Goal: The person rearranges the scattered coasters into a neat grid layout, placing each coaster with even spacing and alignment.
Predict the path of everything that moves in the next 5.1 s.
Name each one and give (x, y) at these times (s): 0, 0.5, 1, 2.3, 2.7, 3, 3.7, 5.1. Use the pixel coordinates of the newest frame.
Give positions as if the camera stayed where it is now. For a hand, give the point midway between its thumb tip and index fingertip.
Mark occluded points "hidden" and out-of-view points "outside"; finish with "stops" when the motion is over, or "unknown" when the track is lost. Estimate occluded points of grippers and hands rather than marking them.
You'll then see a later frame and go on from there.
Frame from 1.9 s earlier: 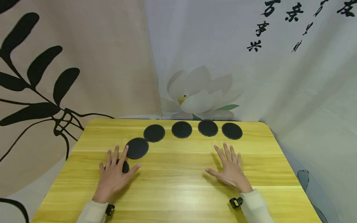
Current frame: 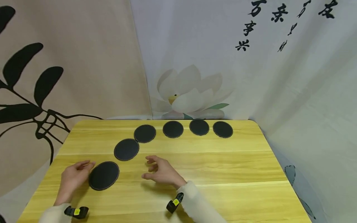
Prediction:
round black coaster: (104, 175) (104, 175) (103, 176) (106, 175) (110, 174) (118, 172) (131, 169) (155, 159)
left hand: (88, 160) (89, 166) (90, 171) (92, 173) (96, 171) (104, 170) (118, 167) (143, 157)
right hand: (140, 166) (123, 171) (115, 172) (116, 170) (121, 170) (128, 168) (141, 165) (164, 156)

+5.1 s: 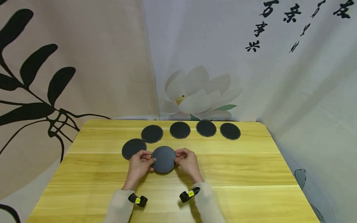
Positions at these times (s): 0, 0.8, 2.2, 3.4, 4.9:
round black coaster: (163, 159) (174, 152) (174, 155) stops
left hand: (151, 157) (162, 150) (161, 150) (122, 141) (122, 145)
right hand: (171, 156) (181, 149) (180, 150) (158, 149) (142, 145)

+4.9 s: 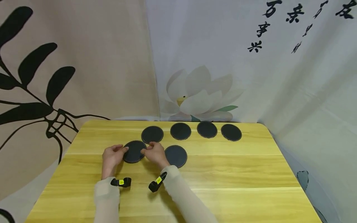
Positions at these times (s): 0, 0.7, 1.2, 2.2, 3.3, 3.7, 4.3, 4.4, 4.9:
round black coaster: (134, 152) (133, 153) (140, 151) (162, 151) (180, 155) (185, 156) (191, 155) (192, 154) (196, 155)
left hand: (122, 146) (121, 148) (127, 147) (148, 147) (167, 152) (172, 153) (178, 151) (179, 151) (184, 152)
right hand: (142, 147) (140, 149) (147, 147) (169, 148) (188, 152) (193, 151) (198, 150) (199, 151) (203, 152)

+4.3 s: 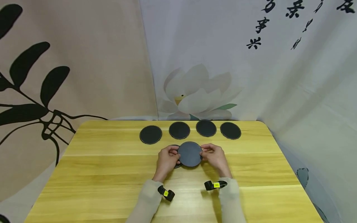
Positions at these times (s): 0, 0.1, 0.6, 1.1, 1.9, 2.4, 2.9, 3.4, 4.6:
round black coaster: (190, 154) (191, 154) (196, 155) (198, 155) stops
left hand: (177, 151) (177, 151) (183, 152) (184, 152) (185, 152) (185, 152) (181, 148) (162, 141) (139, 131)
right hand: (197, 150) (198, 150) (203, 152) (204, 152) (205, 151) (203, 151) (204, 148) (193, 145) (164, 137)

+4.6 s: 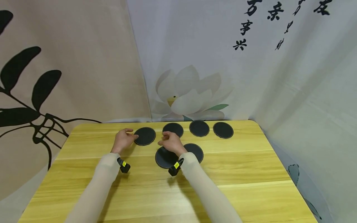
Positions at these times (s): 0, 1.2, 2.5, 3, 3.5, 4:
round black coaster: (144, 136) (143, 138) (152, 144) (161, 150) (173, 152) (186, 153)
left hand: (133, 132) (133, 134) (138, 142) (147, 147) (160, 151) (173, 151)
right hand: (157, 138) (149, 136) (159, 141) (167, 145) (180, 149) (193, 149)

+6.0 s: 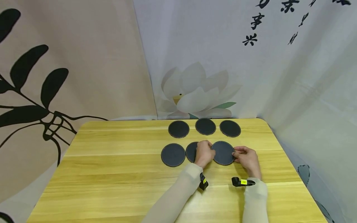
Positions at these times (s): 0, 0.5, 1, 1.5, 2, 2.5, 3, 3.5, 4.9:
left hand: (209, 148) (209, 150) (209, 150) (208, 145) (189, 135) (170, 128) (166, 125) (166, 126) (167, 128)
right hand: (229, 151) (228, 153) (227, 151) (227, 147) (213, 142) (200, 134) (191, 130) (185, 130) (185, 130)

